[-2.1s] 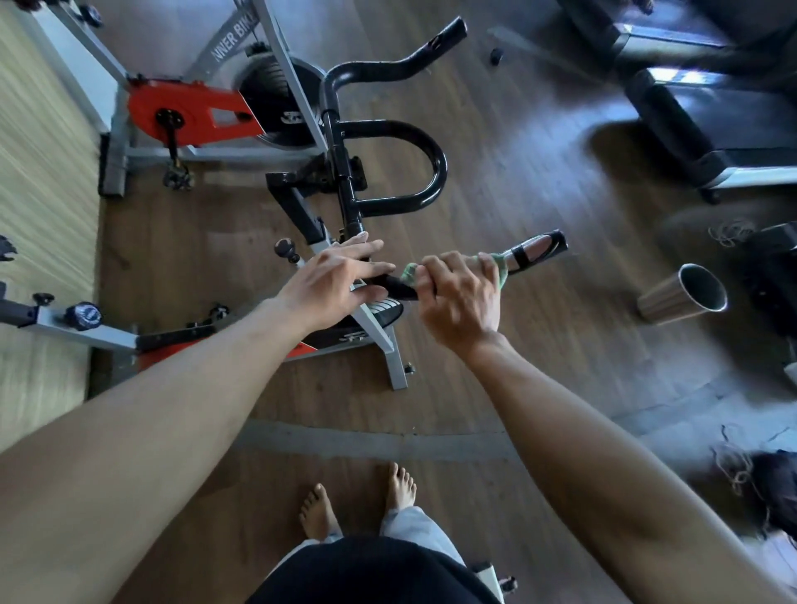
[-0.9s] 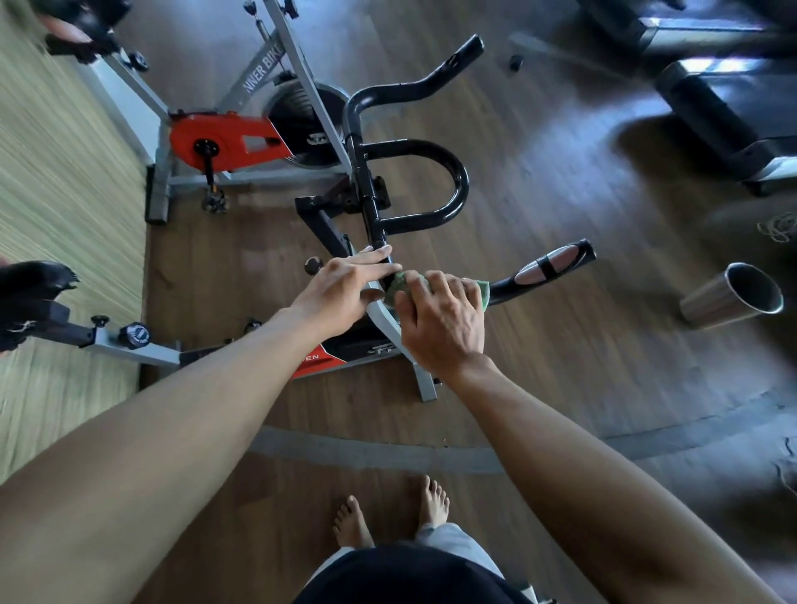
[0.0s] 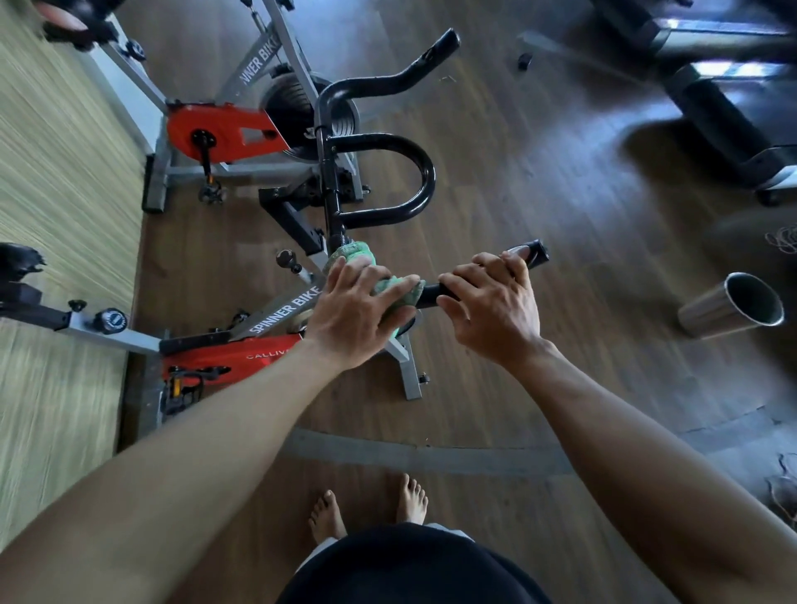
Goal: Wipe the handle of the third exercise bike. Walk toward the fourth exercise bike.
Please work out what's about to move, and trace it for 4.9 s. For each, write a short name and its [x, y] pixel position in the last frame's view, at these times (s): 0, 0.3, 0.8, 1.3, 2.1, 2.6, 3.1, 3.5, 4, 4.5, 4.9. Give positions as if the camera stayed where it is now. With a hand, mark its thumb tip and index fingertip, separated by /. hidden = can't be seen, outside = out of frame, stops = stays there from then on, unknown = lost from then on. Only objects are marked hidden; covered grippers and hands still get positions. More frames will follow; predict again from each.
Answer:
green cleaning cloth: [374, 271] [372, 274] [358, 255] [351, 241] [382, 281] [381, 283] [380, 285] [368, 285] [349, 397] [405, 440] [511, 431]
left hand: [406, 308]/[406, 276] [392, 291]/[390, 279] [364, 279]/[366, 271] [358, 264]/[361, 268] [396, 312]/[398, 276] [392, 298]/[392, 276] [403, 308]/[409, 279] [395, 305]/[397, 286] [361, 408]/[366, 384] [414, 445]/[417, 429] [522, 436]/[522, 425]
right hand: [445, 297]/[451, 285] [443, 297]/[449, 284] [442, 296]/[447, 281] [442, 296]/[448, 281] [442, 298]/[447, 282] [443, 298]/[449, 283] [444, 298]/[449, 285] [441, 310]/[444, 290] [407, 428]/[412, 407] [451, 466]/[453, 449] [552, 455]/[548, 446]

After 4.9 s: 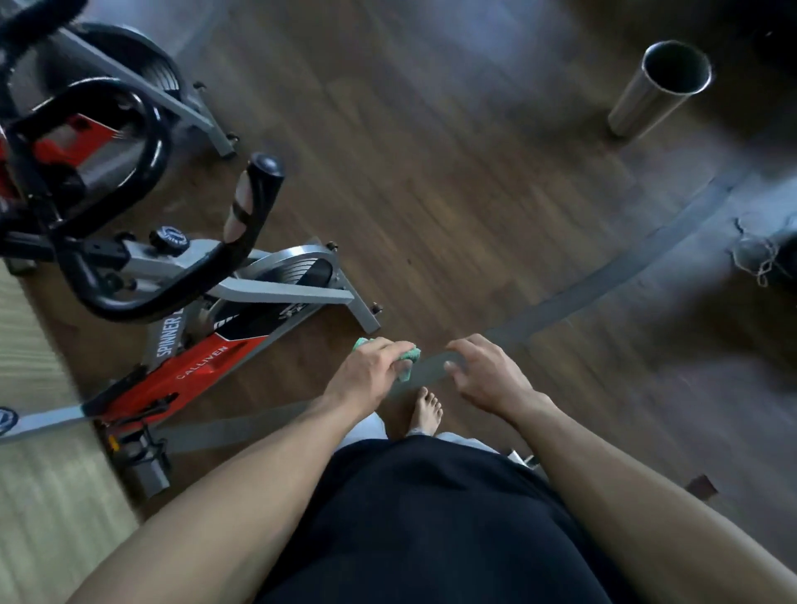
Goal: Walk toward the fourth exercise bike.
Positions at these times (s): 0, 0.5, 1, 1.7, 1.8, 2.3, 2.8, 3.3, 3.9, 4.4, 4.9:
green cleaning cloth: [398, 357] [484, 266] [508, 139] [480, 44] [473, 29] outside outside outside [140, 29] [124, 82] [102, 65]
left hand: [408, 359]/[411, 344] [492, 265]/[497, 257] [513, 138]/[516, 131] [485, 39]/[479, 37] [476, 22]/[470, 21] outside outside outside [132, 24]/[126, 36] [118, 75]/[118, 94] [94, 61]/[100, 79]
right hand: [448, 361]/[448, 351] [530, 278]/[530, 273] [550, 147]/[548, 144] [518, 31]/[511, 37] [506, 17]/[498, 24] outside outside outside [124, 1]/[124, 19] [101, 72]/[107, 88] [84, 79]/[96, 102]

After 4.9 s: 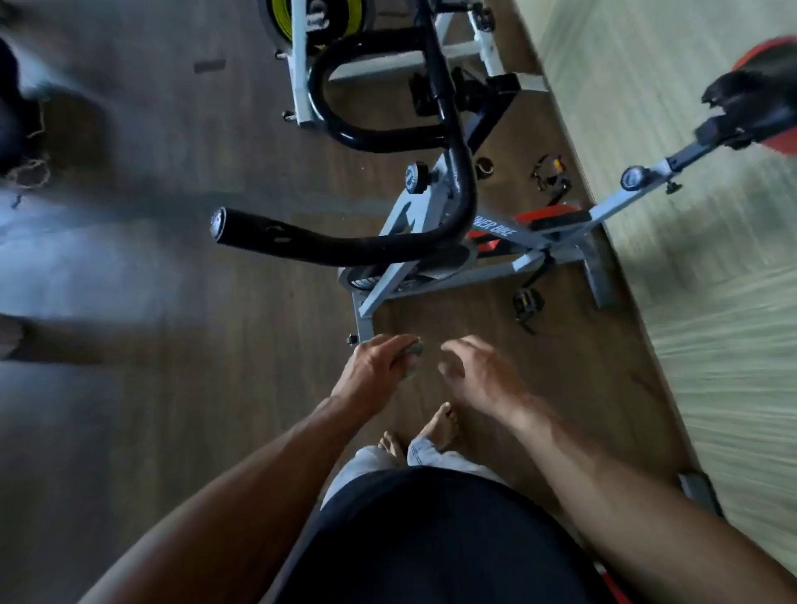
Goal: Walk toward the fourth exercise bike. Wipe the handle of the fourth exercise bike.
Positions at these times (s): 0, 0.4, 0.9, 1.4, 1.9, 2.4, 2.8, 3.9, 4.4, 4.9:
green cleaning cloth: [408, 354] [397, 350] [403, 275] [356, 233] [299, 240] [301, 246] [301, 244] [394, 243] [441, 232] [375, 255]
left hand: [413, 356]/[417, 338] [400, 349]/[399, 326] [424, 281]/[412, 247] [419, 234]/[399, 217] [375, 245]/[344, 242] [374, 249]/[345, 240] [368, 248]/[345, 244] [435, 255]/[411, 230] [490, 245]/[447, 194] [362, 274]/[348, 239]
right hand: [441, 363]/[443, 345] [430, 347]/[429, 323] [452, 262]/[441, 234] [450, 242]/[438, 229] [440, 247]/[429, 237] [439, 248]/[427, 237] [440, 248]/[427, 238] [462, 244]/[443, 205] [485, 217]/[471, 187] [389, 256]/[370, 224]

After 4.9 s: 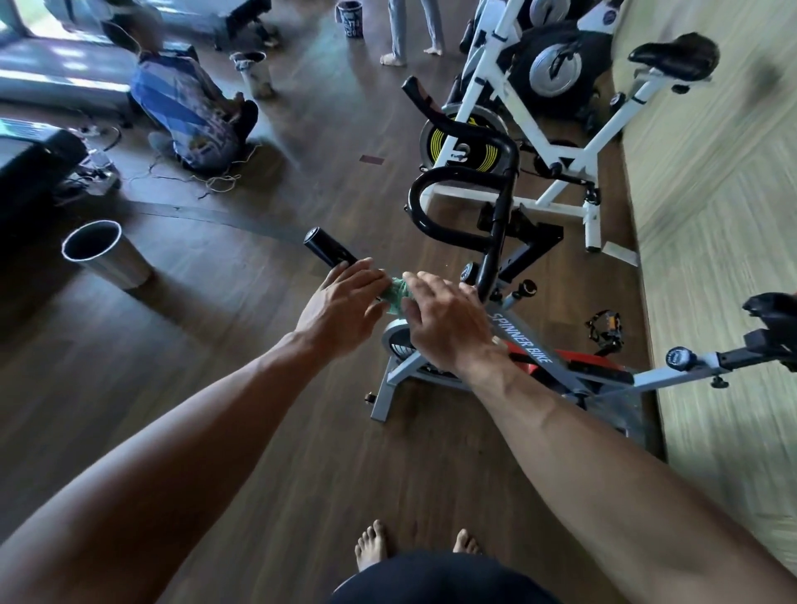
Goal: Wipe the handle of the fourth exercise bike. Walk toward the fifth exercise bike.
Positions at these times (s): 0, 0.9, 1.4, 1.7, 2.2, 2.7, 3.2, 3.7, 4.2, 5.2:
green cleaning cloth: [398, 294] [444, 291] [462, 288] [467, 284] [472, 275] [466, 286] [452, 293] [452, 293] [440, 295] [489, 451]
left hand: [384, 302]/[386, 277] [397, 304]/[395, 284] [414, 307]/[406, 285] [415, 307]/[406, 285] [414, 305]/[404, 284] [415, 303]/[405, 282] [409, 309]/[407, 286] [409, 309]/[407, 287] [409, 329]/[405, 293] [449, 456]/[454, 435]
right hand: [406, 296]/[406, 274] [422, 313]/[421, 289] [452, 302]/[450, 295] [456, 303]/[452, 300] [469, 289]/[463, 282] [454, 306]/[454, 290] [441, 300]/[445, 275] [436, 297]/[442, 290] [441, 311]/[446, 287] [487, 465]/[495, 450]

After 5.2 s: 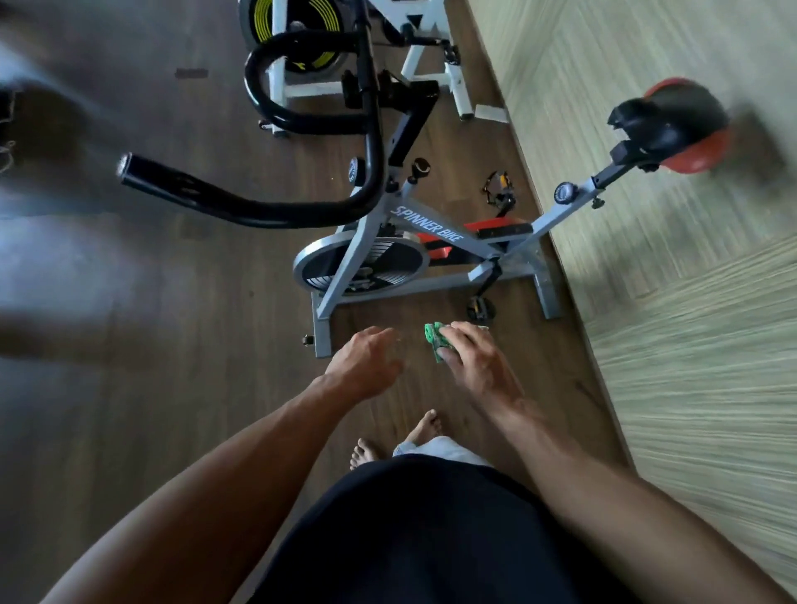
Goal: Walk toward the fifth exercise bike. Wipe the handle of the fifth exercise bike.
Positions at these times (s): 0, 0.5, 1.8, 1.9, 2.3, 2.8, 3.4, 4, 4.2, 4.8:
green cleaning cloth: [438, 338] [533, 350] [552, 546] [528, 557] [450, 584] outside outside outside outside outside
left hand: [404, 358]/[401, 338] [506, 356]/[501, 341] [559, 502]/[577, 519] [540, 516]/[557, 535] [485, 547]/[496, 575] outside outside outside outside outside
right hand: [441, 350]/[443, 334] [530, 361]/[536, 347] [545, 530]/[550, 541] [520, 540]/[527, 555] [449, 562]/[452, 586] outside outside outside outside outside

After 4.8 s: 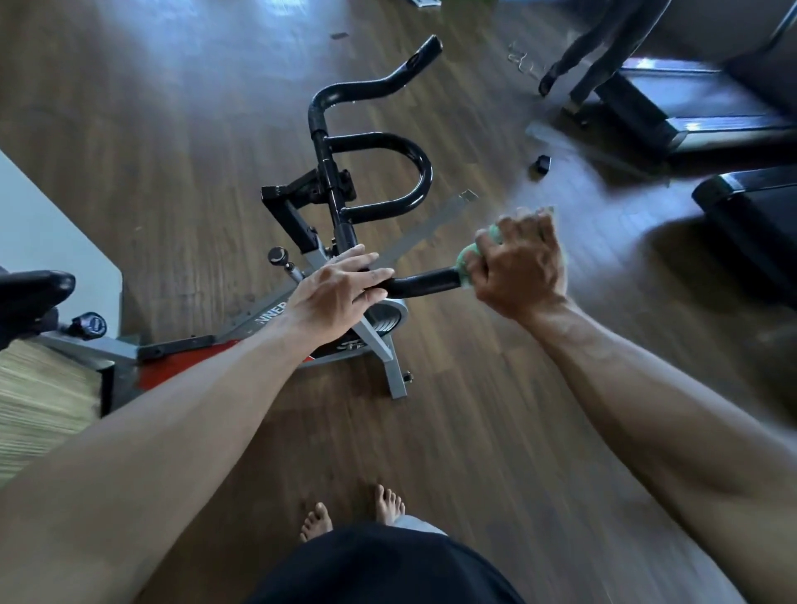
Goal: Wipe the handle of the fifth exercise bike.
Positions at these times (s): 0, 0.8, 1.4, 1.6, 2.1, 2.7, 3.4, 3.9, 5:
green cleaning cloth: [492, 249] [425, 277] [397, 275] [395, 276] [412, 281] [403, 279] [379, 269] [372, 262] [391, 275]
left hand: [380, 291]/[388, 265] [363, 292]/[365, 256] [357, 290]/[365, 256] [331, 282]/[340, 252] [438, 295]/[427, 258] [426, 293]/[421, 263] [390, 292]/[400, 267] [382, 281]/[387, 267] [410, 296]/[409, 264]
right hand: [476, 252]/[496, 250] [413, 283]/[428, 273] [377, 283]/[395, 279] [366, 287]/[384, 282] [455, 272]/[456, 252] [451, 282]/[452, 266] [450, 282]/[451, 265] [450, 283]/[452, 266] [444, 286]/[449, 265]

